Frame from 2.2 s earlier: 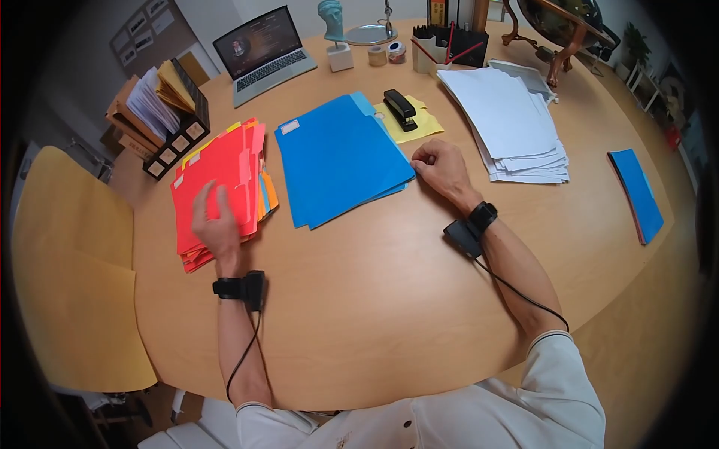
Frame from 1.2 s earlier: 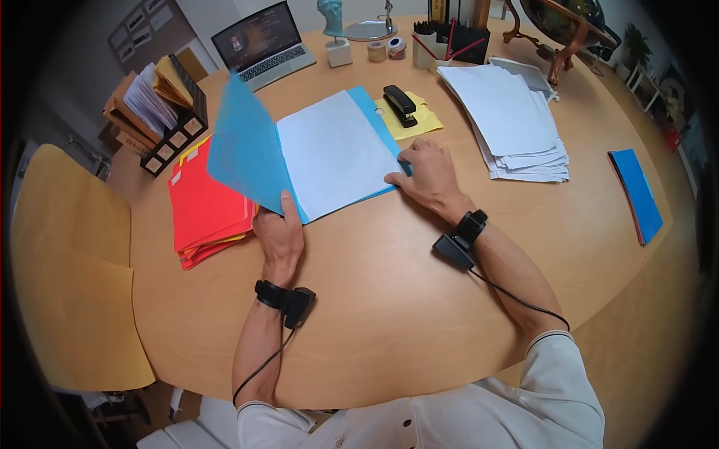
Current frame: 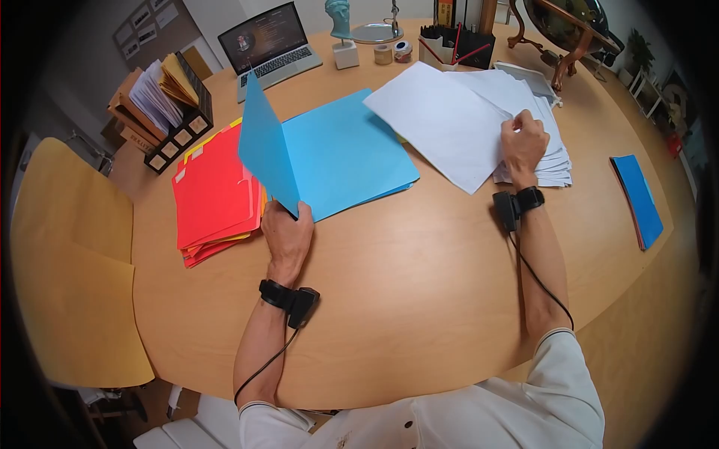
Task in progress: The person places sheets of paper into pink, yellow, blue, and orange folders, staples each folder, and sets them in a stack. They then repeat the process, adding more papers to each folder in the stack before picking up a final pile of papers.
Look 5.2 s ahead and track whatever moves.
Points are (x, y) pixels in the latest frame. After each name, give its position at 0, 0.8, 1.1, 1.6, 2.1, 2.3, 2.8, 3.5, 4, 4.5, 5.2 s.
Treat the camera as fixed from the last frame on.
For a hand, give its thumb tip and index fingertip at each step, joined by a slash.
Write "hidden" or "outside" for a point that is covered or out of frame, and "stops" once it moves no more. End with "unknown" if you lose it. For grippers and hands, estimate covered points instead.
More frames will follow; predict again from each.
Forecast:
blue folder with white label: (315, 157) (339, 152) (342, 150) (343, 151) (301, 138) (245, 138) (221, 178) stops
blue folder with white label: (346, 158) (346, 158) (346, 158) (346, 158) (346, 158) (346, 158) (346, 158) (341, 155) (326, 144) (313, 133) (302, 166)
white sheet of paper: (446, 123) (506, 120) (506, 119) (505, 119) hidden hidden hidden hidden hidden hidden hidden
white sheet of paper: hidden hidden hidden hidden hidden hidden hidden (369, 194) (369, 194) (349, 156) (385, 134)
left hand: (298, 201)/(292, 205) (297, 204)/(291, 202) (298, 202)/(289, 203) (301, 194)/(291, 183) (246, 186)/(242, 178) (195, 193)/(191, 186) (179, 210)/(171, 201) (336, 217)/(303, 183) (306, 194)/(302, 199) (302, 201)/(294, 209) (292, 200)/(288, 202)
right hand: (512, 122)/(514, 125) (559, 141)/(560, 144) (558, 144)/(559, 147) (566, 127)/(571, 138) (501, 105)/(507, 112) (440, 142)/(444, 141) (415, 170)/(417, 162) (400, 172)/(412, 164) (401, 169)/(408, 171) (397, 178)/(408, 176) (455, 128)/(456, 130)

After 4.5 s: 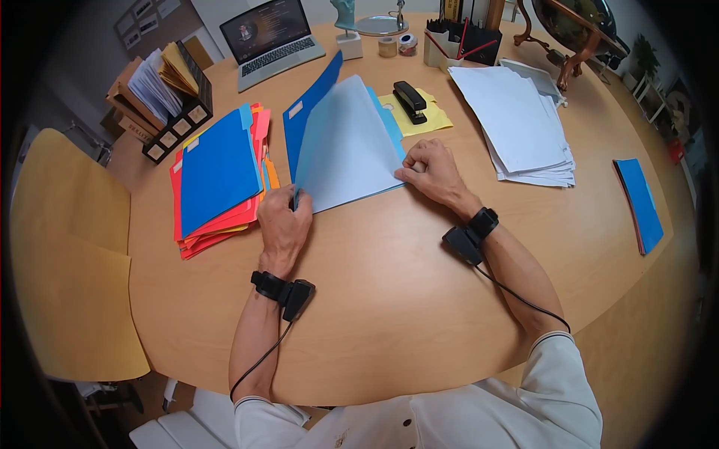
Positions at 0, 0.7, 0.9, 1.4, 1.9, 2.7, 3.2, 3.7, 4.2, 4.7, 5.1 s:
blue folder with white label: (315, 123) (302, 157) (312, 154) (319, 152) (323, 152) (340, 141) (346, 149) (350, 158) (346, 116) (322, 131) (293, 132)
white sheet of paper: (351, 148) (388, 127) (412, 110) (475, 115) (502, 117) (509, 118) (509, 118) hidden hidden hidden hidden
left hand: (301, 193)/(293, 201) (291, 192)/(287, 194) (291, 191)/(287, 194) (292, 192)/(286, 195) (292, 192)/(287, 196) (330, 196)/(298, 196) (302, 176)/(293, 176) (289, 173)/(297, 182) (295, 181)/(274, 178) (271, 187)/(273, 179) (218, 186)/(220, 178)
right hand: (400, 172)/(411, 171) (459, 123)/(461, 125) (485, 114)/(485, 116) (534, 119)/(541, 129) (558, 128)/(563, 138) (564, 100)/(565, 114) (427, 138)/(430, 147) (414, 154)/(416, 164) (407, 156)/(408, 158) (380, 154)/(380, 168) (368, 166)/(370, 131)

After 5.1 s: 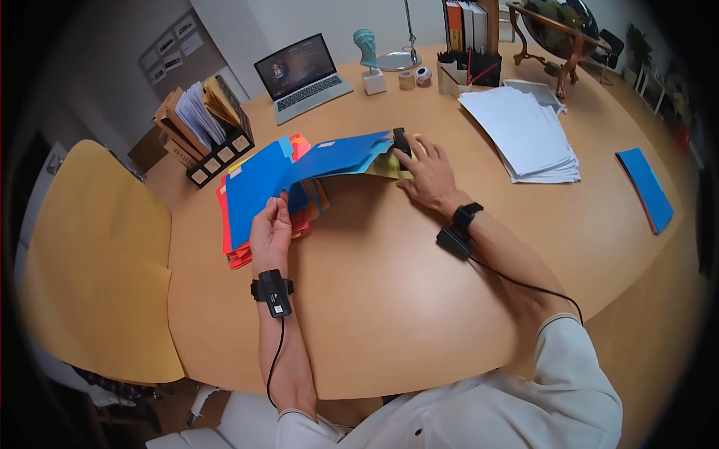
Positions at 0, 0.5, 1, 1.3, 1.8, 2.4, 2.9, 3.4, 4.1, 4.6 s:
blue folder with white label: (337, 155) (328, 150) (318, 140) (307, 135) (298, 138) (271, 125) (215, 165) (213, 172) (246, 202) (252, 206)
left hand: (274, 198)/(274, 193) (299, 192)/(284, 185) (316, 164)/(309, 172) (311, 153)/(298, 165) (294, 155)/(286, 161) (265, 161)/(260, 159) (217, 193)/(211, 190) (213, 204)/(209, 201) (244, 252)/(245, 226) (251, 251)/(248, 228)
right hand: (402, 180)/(402, 150) (377, 164)/(370, 139) (345, 169)/(344, 143) (342, 154)/(341, 147) (350, 153)/(336, 148) (352, 181)/(340, 171) (332, 199)/(335, 169) (328, 186)/(330, 161) (377, 185)/(371, 163) (344, 188)/(350, 162)

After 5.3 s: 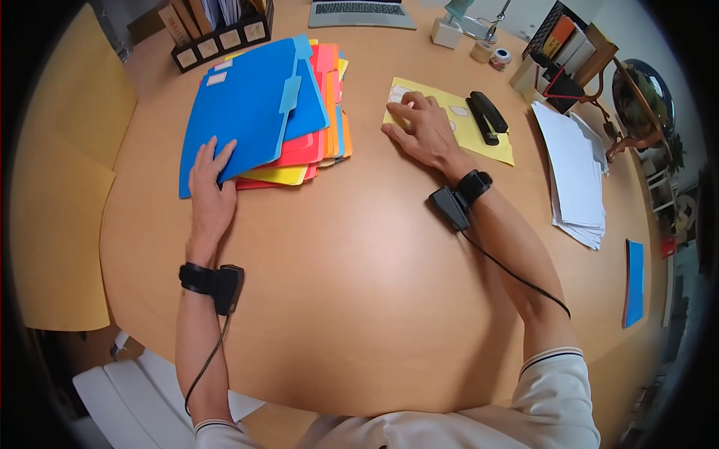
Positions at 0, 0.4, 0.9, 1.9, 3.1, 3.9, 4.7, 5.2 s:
blue folder with white label: (242, 112) (242, 112) (242, 112) (242, 112) (247, 109) (261, 109) (323, 62) (414, 130)
stack of colored folders: (272, 117) (272, 117) (272, 117) (272, 117) (266, 117) (262, 120) (338, 22) (428, 100)
left hand: (225, 176)/(232, 142) (224, 176)/(232, 142) (226, 174)/(234, 141) (224, 173)/(234, 139) (202, 145)/(189, 130) (226, 119)/(216, 134) (282, 165)/(237, 107) (405, 170)/(343, 95)
right hand: (388, 130)/(392, 109) (384, 128)/(390, 106) (389, 103)/(401, 102) (394, 99)/(408, 101) (384, 72)/(392, 95) (320, 107)/(338, 107) (483, 164)/(494, 90) (527, 187)/(560, 124)

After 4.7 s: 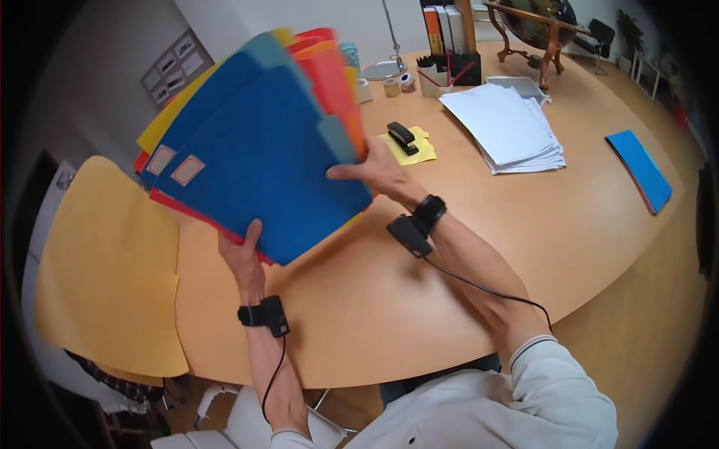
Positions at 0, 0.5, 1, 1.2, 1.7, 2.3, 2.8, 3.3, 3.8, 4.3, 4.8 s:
blue folder with white label: (270, 168) (332, 178) (337, 173) (340, 173) (331, 181) (351, 171) (362, 149) (353, 162) (344, 177) (322, 201) (315, 225)
stack of colored folders: (264, 146) (330, 157) (331, 157) (336, 163) (329, 171) (348, 164) (360, 145) (352, 155) (341, 169) (322, 201) (315, 225)
left hand: (257, 218)/(235, 204) (297, 198)/(265, 183) (281, 177)/(249, 163) (279, 170)/(249, 154) (224, 140)/(235, 138) (239, 147)/(251, 152) (234, 155)/(253, 175) (302, 197)/(305, 197) (300, 210)/(307, 216) (281, 223)/(291, 232) (289, 249)/(288, 258)
right hand: (331, 176)/(334, 135) (378, 168)/(387, 117) (379, 133)/(388, 94) (377, 140)/(382, 107) (366, 88)/(379, 71) (378, 78)/(372, 74) (386, 73)/(381, 84) (379, 160)/(387, 153) (371, 188)/(379, 172) (349, 206)/(362, 199) (340, 221)/(359, 221)

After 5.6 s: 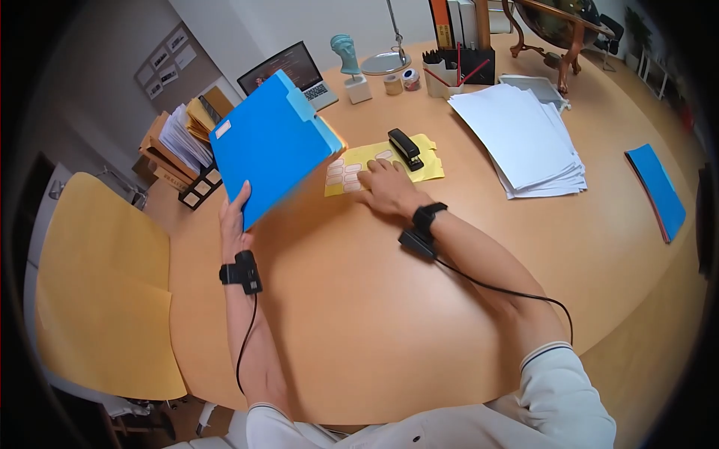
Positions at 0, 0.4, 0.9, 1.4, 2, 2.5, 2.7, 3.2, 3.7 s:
blue folder with white label: (271, 146) (307, 135) (327, 149) (324, 149) (331, 150) stops
stack of colored folders: (273, 148) (310, 139) (330, 153) (325, 153) (332, 154) stops
pile of white papers: (520, 140) (520, 140) (520, 140) (520, 140) (514, 138) (513, 143) (515, 163) (530, 101) (551, 105)
left hand: (245, 183)/(248, 179) (283, 165)/(283, 163) (304, 169)/(296, 176) (297, 174)/(279, 180) (430, 151)/(429, 163) (497, 125)/(497, 139) (498, 153)/(491, 152) (505, 138)/(483, 103) (528, 107)/(502, 88)
right hand: (356, 188)/(362, 175) (371, 203)/(370, 185) (371, 203)/(370, 184) (382, 197)/(378, 168) (554, 133)/(569, 140) (542, 160)/(550, 155) (549, 178)/(549, 162) (581, 155)/(588, 105) (578, 140)/(579, 125)

